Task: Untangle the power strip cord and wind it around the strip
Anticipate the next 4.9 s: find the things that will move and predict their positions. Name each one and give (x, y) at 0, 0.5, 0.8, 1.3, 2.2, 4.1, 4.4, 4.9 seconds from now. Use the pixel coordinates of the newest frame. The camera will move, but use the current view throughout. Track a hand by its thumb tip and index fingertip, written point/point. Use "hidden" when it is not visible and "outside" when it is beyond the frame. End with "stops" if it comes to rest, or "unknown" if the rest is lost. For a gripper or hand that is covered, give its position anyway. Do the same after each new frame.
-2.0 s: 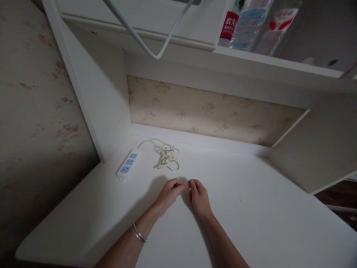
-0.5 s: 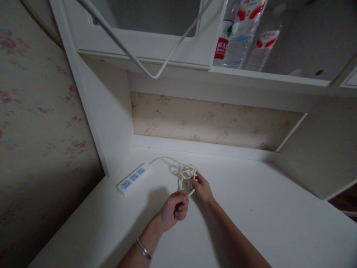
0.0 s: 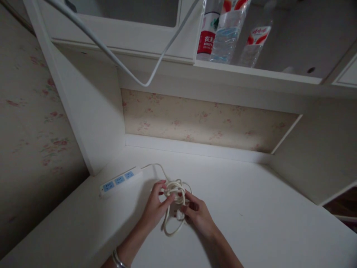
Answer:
left hand: (173, 195)/(169, 188) (174, 210)/(171, 185) (178, 215)/(182, 203) (175, 200)/(175, 196) (177, 194)/(178, 191) (175, 196)/(174, 196) (170, 200)/(171, 187) (155, 185)/(154, 182)
right hand: (180, 206)/(178, 190) (185, 195)/(183, 191) (188, 193)/(188, 196) (180, 200)/(181, 199) (177, 206)/(173, 205) unknown

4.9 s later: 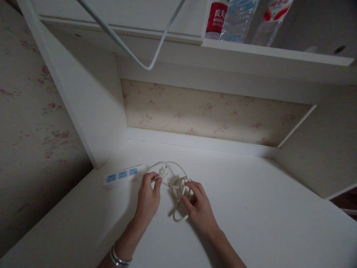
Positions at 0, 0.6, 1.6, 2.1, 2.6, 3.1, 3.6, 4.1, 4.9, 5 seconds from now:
white power strip with cord: (180, 188) (195, 175) (197, 172) (197, 172) (182, 175) (183, 177) (181, 179) stops
left hand: (160, 178)/(158, 176) (168, 179)/(167, 184) (174, 198)/(171, 196) (173, 191)/(169, 195) (177, 192)/(176, 196) (180, 195)/(181, 193) (171, 184)/(171, 178) (169, 183)/(168, 179) (189, 209)/(190, 195) (187, 207)/(188, 205)
right hand: (184, 195)/(183, 184) (204, 195)/(197, 195) (201, 184)/(200, 182) (201, 180)/(203, 177) (185, 193)/(178, 188) (182, 196)/(181, 200) (189, 187)/(186, 192) (216, 179)/(211, 185) (222, 177)/(219, 179) (223, 177)/(219, 179)

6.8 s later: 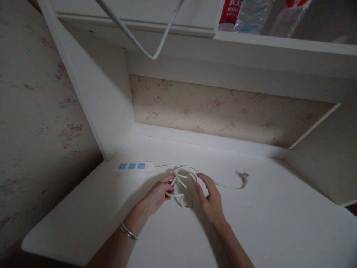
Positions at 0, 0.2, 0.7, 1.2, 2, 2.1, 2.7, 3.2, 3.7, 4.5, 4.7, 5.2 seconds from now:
white power strip with cord: (182, 183) (178, 181) (183, 189) (180, 190) (187, 195) (187, 196) (186, 186) (184, 185) (187, 185) (189, 185) stops
left hand: (175, 191)/(181, 179) (177, 191)/(183, 181) (182, 186)/(185, 185) (179, 183)/(181, 185) (187, 189)/(186, 194) (185, 187)/(184, 191) (170, 190)/(179, 175) (169, 176)/(174, 169) (161, 170)/(161, 175) (155, 165)/(154, 171) (156, 166)/(155, 171) (163, 174)/(170, 187)
right hand: (198, 185)/(197, 176) (185, 188)/(183, 177) (185, 188)/(181, 191) (183, 196)/(180, 200) (192, 179)/(189, 187) (198, 176)/(194, 183) (212, 177)/(207, 181) (212, 181)/(208, 179) (214, 186)/(209, 177) (214, 188)/(207, 183) (209, 185)/(204, 185) (225, 175)/(222, 172)

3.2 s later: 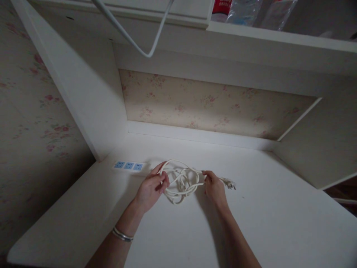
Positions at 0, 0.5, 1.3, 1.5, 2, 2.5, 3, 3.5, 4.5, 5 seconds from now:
white power strip with cord: (180, 182) (182, 182) (184, 182) (184, 182) (185, 183) (186, 179) (181, 177) (174, 173) (173, 173) (175, 170)
left hand: (164, 174)/(169, 166) (156, 168)/(156, 173) (150, 164)/(149, 169) (151, 165)/(150, 170) (159, 173)/(166, 184) (186, 206)/(186, 194) (175, 185)/(178, 188) (166, 178)/(167, 178) (166, 177)/(169, 177) (177, 186)/(181, 184)
right hand: (207, 175)/(203, 174) (209, 180)/(204, 172) (209, 182)/(202, 178) (205, 180)/(199, 180) (219, 169)/(216, 167) (228, 169)/(225, 170) (235, 176)/(238, 176) (234, 173)/(237, 175) (242, 178)/(240, 174) (243, 170)/(240, 167)

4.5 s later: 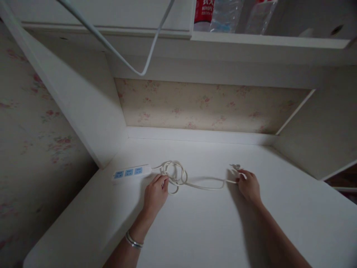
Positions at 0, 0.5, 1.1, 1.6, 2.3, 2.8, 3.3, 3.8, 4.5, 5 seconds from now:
white power strip with cord: (174, 174) (175, 172) (179, 179) (177, 180) (180, 181) (179, 184) (185, 179) (185, 182) (190, 182) (190, 178)
left hand: (167, 179)/(170, 179) (177, 187)/(181, 185) (174, 166)/(178, 167) (177, 161)/(173, 164) (180, 171)/(178, 175) (181, 173)/(179, 178) (162, 176)/(162, 171) (157, 175)/(157, 171) (184, 169)/(183, 174) (148, 156)/(149, 159)
right hand: (242, 174)/(240, 171) (242, 167)/(239, 164) (193, 189)/(192, 185) (200, 186)/(199, 196) (197, 171)/(194, 170) (187, 173)/(184, 168) (207, 180)/(206, 176) (208, 179)/(203, 179) (209, 177)/(204, 177) (211, 175)/(207, 175)

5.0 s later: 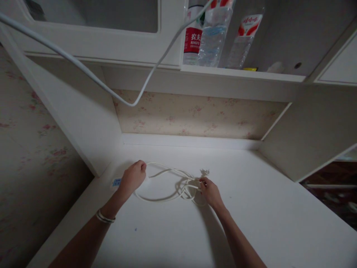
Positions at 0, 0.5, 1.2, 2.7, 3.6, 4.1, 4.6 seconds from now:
left hand: (144, 166)/(145, 169) (143, 183)/(144, 184) (181, 184)/(182, 186) (184, 165)/(188, 169) (186, 189)/(186, 193) (182, 192)/(181, 197) (178, 202)/(178, 204)
right hand: (203, 182)/(199, 181) (201, 180)/(197, 178) (206, 179)/(199, 174) (197, 176)/(190, 167) (265, 176)/(262, 172) unknown

